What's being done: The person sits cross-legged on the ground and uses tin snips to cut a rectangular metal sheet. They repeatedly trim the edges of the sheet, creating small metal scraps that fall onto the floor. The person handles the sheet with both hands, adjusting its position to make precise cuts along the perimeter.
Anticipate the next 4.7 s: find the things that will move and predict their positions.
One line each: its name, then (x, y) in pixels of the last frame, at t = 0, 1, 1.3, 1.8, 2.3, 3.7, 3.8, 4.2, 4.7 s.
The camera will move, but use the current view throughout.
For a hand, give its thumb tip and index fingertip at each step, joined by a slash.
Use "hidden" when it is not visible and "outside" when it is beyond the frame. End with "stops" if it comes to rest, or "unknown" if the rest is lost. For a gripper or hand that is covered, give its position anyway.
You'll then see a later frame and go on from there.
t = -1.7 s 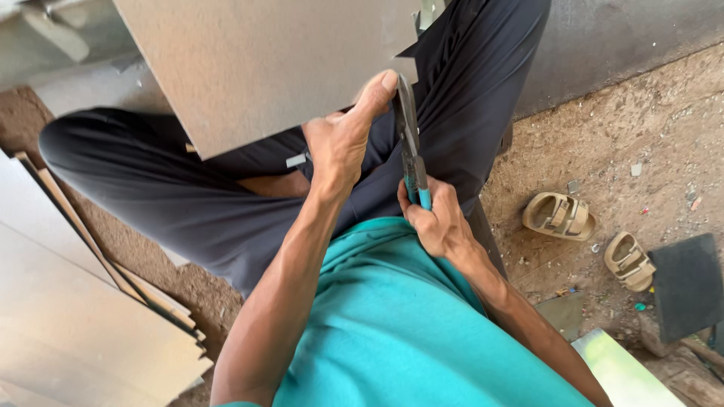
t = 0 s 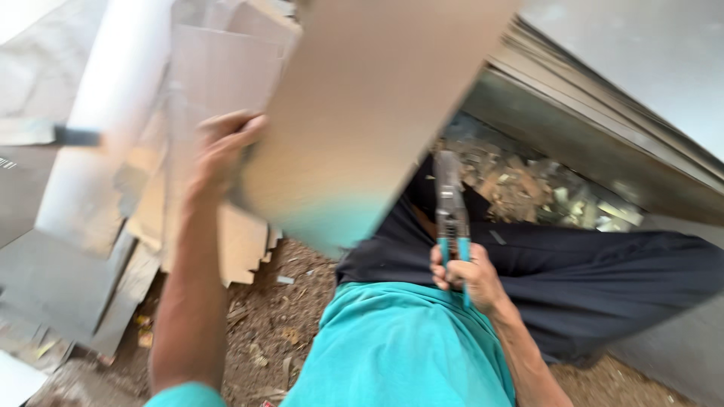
teal-handled tin snips: (451, 220) (498, 248) (478, 231) (456, 175) (494, 199) (505, 253) (504, 257) (515, 271) (510, 260)
rectangular metal sheet: (373, 102) (221, 135) stops
rectangular metal sheet: (645, 57) (622, 46) (585, 67) (542, 63) (567, 75) (563, 177) (563, 181) (444, 114) (442, 117)
left hand: (262, 123)/(267, 128) outside (408, 113)/(405, 94) (381, 123)/(366, 116) (423, 55)/(422, 67) (493, 120)/(470, 142) (491, 115)/(466, 144) (546, 191)/(543, 194) (548, 183)/(546, 184)
right hand: (448, 271)/(435, 262) (488, 289)/(480, 284) (488, 275)/(479, 268) (485, 211)/(466, 199) (530, 230)/(531, 232) (512, 301)/(507, 298) (514, 306)/(513, 306) (485, 311)/(478, 288) (478, 295)/(467, 287)

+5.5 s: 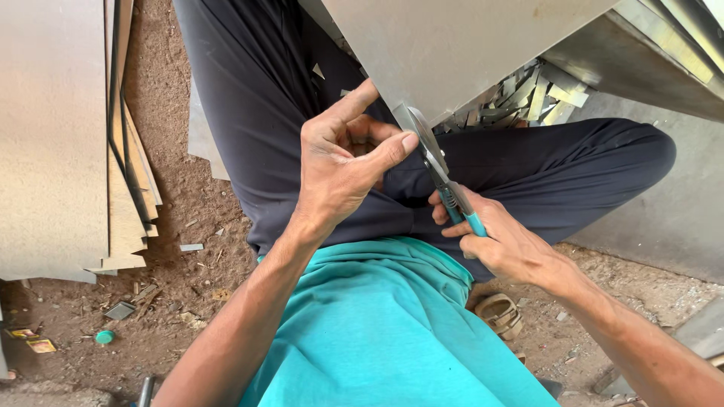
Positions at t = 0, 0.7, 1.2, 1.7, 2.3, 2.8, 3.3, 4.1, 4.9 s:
teal-handled tin snips: (443, 179) (461, 211) (493, 209) (497, 200) (508, 221) (491, 203) (442, 177) (425, 144) (486, 202)
rectangular metal sheet: (452, 40) (467, 46) (458, 11) (454, 22) outside outside outside outside (426, 35)
left hand: (412, 139)/(391, 72) (418, 134)/(407, 112) (544, 137)/(536, 132) (540, 143)/(531, 135) (542, 136)/(525, 127) (484, 86)/(485, 69) (396, 55)/(396, 54) (377, 51)/(381, 42) (481, 110)/(479, 110)
right hand: (467, 245)/(434, 200) (470, 263)/(464, 257) (462, 257)/(450, 222) (469, 250)/(460, 226) (491, 254)/(485, 246) (472, 246)/(466, 244) (438, 241)/(420, 209) (424, 215)/(409, 187) (464, 257)/(453, 216)

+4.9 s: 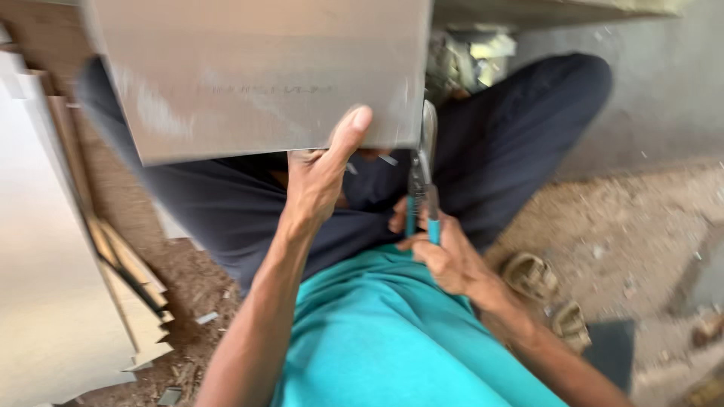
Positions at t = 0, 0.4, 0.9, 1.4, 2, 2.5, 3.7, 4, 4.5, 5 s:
teal-handled tin snips: (423, 183) (418, 174) (420, 157) (421, 145) (412, 163) (406, 148) (360, 171) (367, 152) (429, 187) (433, 186)
rectangular metal sheet: (266, 62) (263, 80) (260, 78) (232, 57) (243, 45) (238, 18) (256, 36) (273, 35) (289, 36) (276, 25)
left hand: (355, 108)/(358, 107) (383, 107)/(391, 98) (390, 105)/(390, 103) (340, 109)/(341, 108) (262, 141)/(234, 116) (287, 167)/(215, 134) (263, 138)/(224, 91) (280, 134)/(235, 87) (307, 140)/(295, 93) (310, 103)/(288, 75)
right hand: (419, 245)/(399, 207) (411, 241)/(393, 191) (408, 218)/(395, 206) (422, 193)/(419, 185) (438, 214)/(413, 190) (442, 209)/(411, 180) (378, 235)/(354, 196) (386, 218)/(377, 205) (437, 252)/(415, 233) (435, 247)/(417, 228)

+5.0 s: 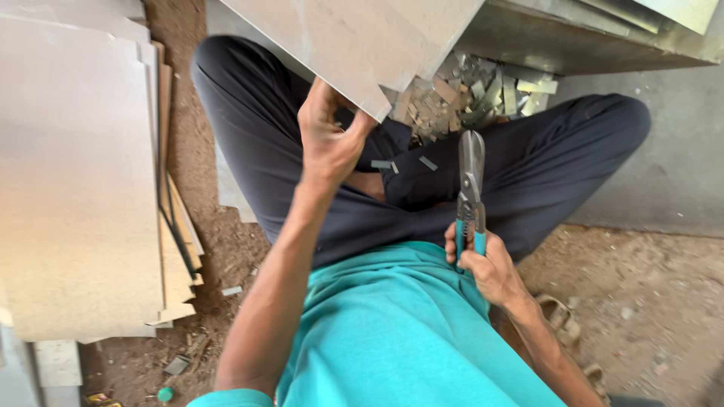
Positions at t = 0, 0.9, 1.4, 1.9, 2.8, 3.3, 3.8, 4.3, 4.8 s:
teal-handled tin snips: (472, 201) (475, 202) (468, 215) (472, 213) (411, 215) (394, 171) (380, 172) (448, 191) (421, 155)
rectangular metal sheet: (362, 34) (379, 69) (389, 84) (411, 88) (469, 40) (228, 96) (90, 174) stops
rectangular metal sheet: (684, 11) (684, 11) (684, 11) (684, 11) (684, 11) (684, 11) (684, 11) outside outside
left hand: (375, 101)/(363, 75) (478, 138)/(475, 136) (463, 141)/(464, 139) (421, 131)/(416, 121) (344, 90)/(348, 86) (107, 165)/(100, 201) (87, 9)/outside (362, 54)/(351, 25) (375, 77)/(366, 41)
right hand: (466, 260)/(450, 240) (458, 257)/(447, 228) (454, 262)/(445, 241) (454, 268)/(442, 252) (435, 264)/(432, 261) (410, 220)/(395, 217) (400, 221)/(389, 222) (454, 238)/(443, 231) (422, 218)/(409, 198)

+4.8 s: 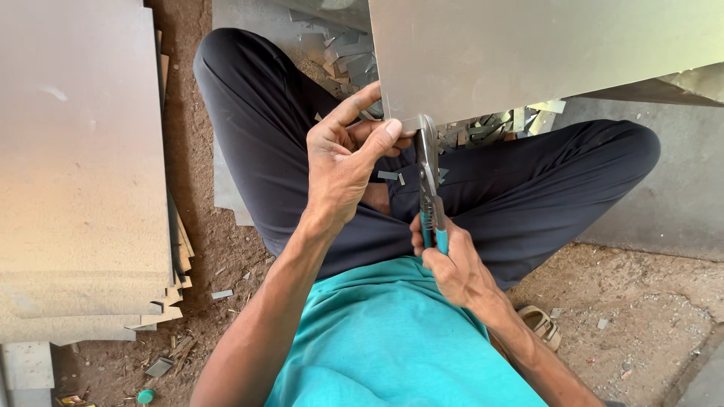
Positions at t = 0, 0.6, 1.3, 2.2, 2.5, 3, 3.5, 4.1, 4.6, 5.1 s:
teal-handled tin snips: (430, 190) (433, 212) (459, 221) (496, 232) (481, 224) (471, 227) (426, 203) (465, 203) (450, 242) (420, 217)
rectangular metal sheet: (532, 45) (410, 63) (367, 97) (385, 57) (435, 91) (436, 98) (399, 75) (428, 67) (486, 114) (515, 133)
left hand: (397, 122)/(388, 81) (373, 90)/(370, 129) (458, 161)/(461, 156) (432, 138)/(432, 138) (512, 160)/(501, 156) (488, 152)/(484, 144) (366, 161)/(339, 105) (402, 170)/(397, 129) (365, 133)/(362, 114) (394, 172)/(357, 158)
right hand: (428, 254)/(415, 231) (442, 261)/(432, 248) (441, 274)/(431, 249) (472, 280)/(464, 268) (451, 275)/(442, 257) (445, 281)/(434, 265) (450, 257)/(422, 227) (482, 253)/(484, 252) (467, 303)/(446, 275) (434, 279)/(426, 271)

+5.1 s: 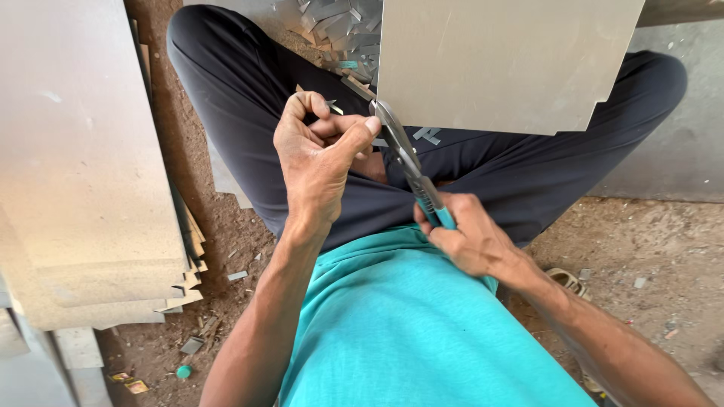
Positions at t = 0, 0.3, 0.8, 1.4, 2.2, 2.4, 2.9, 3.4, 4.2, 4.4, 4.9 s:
teal-handled tin snips: (414, 172) (431, 196) (468, 181) (416, 117) (486, 152) (501, 181) (440, 175) (441, 179) (487, 170) (487, 154) (459, 172)
rectangular metal sheet: (503, 57) (502, 45) outside outside outside outside (473, 31) (465, 37) outside outside outside
left hand: (370, 122)/(327, 112) outside/(373, 25) (415, 17)/(420, 11) (295, 68)/(293, 50) outside (373, 40)/(377, 78) (376, 105)/(379, 95) (391, 78)/(389, 90) (501, 58)/(498, 60) (502, 60)/(497, 62) (442, 38)/(435, 33)
right hand: (434, 236)/(426, 228) (458, 244)/(452, 243) (467, 229)/(463, 227) (462, 170)/(435, 152) (507, 202)/(501, 203) (506, 229)/(496, 228) (451, 243)/(431, 222) (442, 238)/(428, 229) (470, 225)/(454, 202) (471, 212)/(456, 193) (457, 228)/(437, 210)

